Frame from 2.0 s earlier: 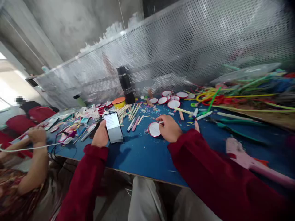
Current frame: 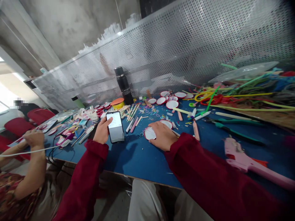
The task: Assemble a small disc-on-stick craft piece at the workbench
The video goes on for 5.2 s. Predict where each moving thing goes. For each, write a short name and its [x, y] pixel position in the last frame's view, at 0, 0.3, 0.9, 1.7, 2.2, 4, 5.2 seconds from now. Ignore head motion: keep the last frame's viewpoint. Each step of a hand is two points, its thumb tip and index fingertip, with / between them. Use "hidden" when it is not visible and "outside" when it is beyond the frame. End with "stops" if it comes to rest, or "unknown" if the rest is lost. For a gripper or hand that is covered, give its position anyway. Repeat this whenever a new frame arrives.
left hand: [113, 118]/[113, 116] [117, 122]/[115, 115] stops
right hand: [151, 139]/[148, 127] [151, 139]/[148, 127] [151, 138]/[148, 126] [151, 138]/[148, 126] [150, 137]/[149, 126] [151, 132]/[154, 123] [150, 132]/[154, 122]

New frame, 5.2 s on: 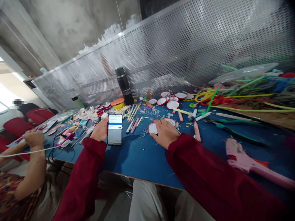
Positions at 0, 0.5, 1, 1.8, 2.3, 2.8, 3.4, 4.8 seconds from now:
black smartphone: [115, 130] [116, 132] [116, 134] [117, 138] stops
white disc with red rim: [153, 129] [153, 128] [150, 126] [148, 125] [153, 128] [154, 128] [162, 113] [158, 115]
left hand: [109, 117]/[115, 116] [115, 118]/[118, 122] unknown
right hand: [151, 132]/[155, 123] [151, 132]/[154, 123] [148, 130]/[150, 120] [152, 121]/[151, 122] [156, 121]/[157, 119] [156, 123]/[155, 120] unknown

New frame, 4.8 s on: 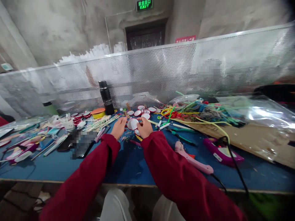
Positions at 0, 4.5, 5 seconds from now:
white disc with red rim: [133, 124] [132, 128] [122, 132]
left hand: [126, 118]/[127, 119] [130, 123]/[132, 123] [120, 126]/[122, 128]

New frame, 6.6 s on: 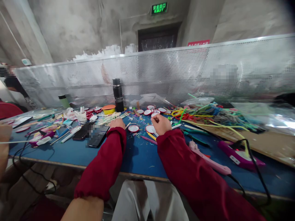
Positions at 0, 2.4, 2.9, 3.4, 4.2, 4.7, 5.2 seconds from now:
pink craft stick: hidden hidden hidden hidden [154, 137] [158, 137] [159, 144]
right hand: [152, 119]/[151, 120] [148, 122]/[146, 124] [147, 123]/[145, 125] [145, 125]/[144, 127] [159, 122]/[158, 130] [162, 122]/[159, 129] [165, 123]/[161, 132]

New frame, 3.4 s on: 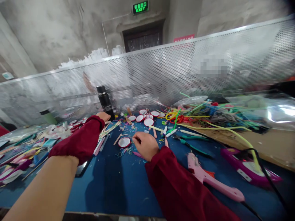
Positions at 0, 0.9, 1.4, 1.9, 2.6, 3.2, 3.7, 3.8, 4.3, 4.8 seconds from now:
pink craft stick: hidden [147, 150] [151, 151] [152, 162] [156, 149] [134, 147] [134, 147] [134, 147] [135, 147] [157, 148]
pale pink craft stick: hidden hidden hidden hidden [137, 147] [120, 154] [120, 132] [122, 133] [121, 131] [115, 130]
yellow craft stick: hidden hidden hidden hidden [141, 150] [148, 158] stops
left hand: [109, 118]/[107, 120] [153, 169]/[150, 177] [107, 123]/[107, 121] [111, 117]/[108, 119] [139, 132]/[136, 130] [128, 156]/[128, 159] [125, 131]/[124, 133] [126, 131]/[127, 134] [123, 131]/[124, 133] [123, 126]/[123, 130]
right hand: [134, 138]/[133, 141] [147, 137]/[148, 146] [151, 137]/[150, 145] [153, 142]/[151, 152] [162, 138]/[158, 144] [157, 145]/[158, 151] [142, 139]/[139, 138] [149, 140]/[145, 140] [139, 145]/[138, 145] [165, 139]/[166, 143]

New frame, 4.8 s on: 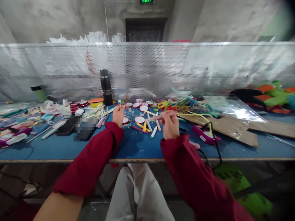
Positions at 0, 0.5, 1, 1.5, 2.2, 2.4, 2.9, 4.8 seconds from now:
pink craft stick: [155, 118] [158, 138] [151, 141] [150, 140] [148, 140] [149, 141] [153, 137] [184, 161]
pale pink craft stick: [120, 107] [126, 128] [117, 128] [121, 126] [122, 130] [123, 132] [123, 132] [109, 147]
left hand: [127, 104]/[127, 108] [129, 129]/[129, 135] [119, 125]/[120, 138] [124, 129]/[124, 130] [128, 131]/[125, 133] [128, 132]/[126, 133] [133, 138]/[131, 134] [112, 152]/[117, 151]
right hand: [162, 111]/[162, 116] [151, 136]/[149, 137] [147, 138]/[142, 136] [146, 138]/[142, 136] [147, 139]/[141, 136] [147, 139]/[141, 136] [150, 134]/[147, 134] [204, 157]/[191, 158]

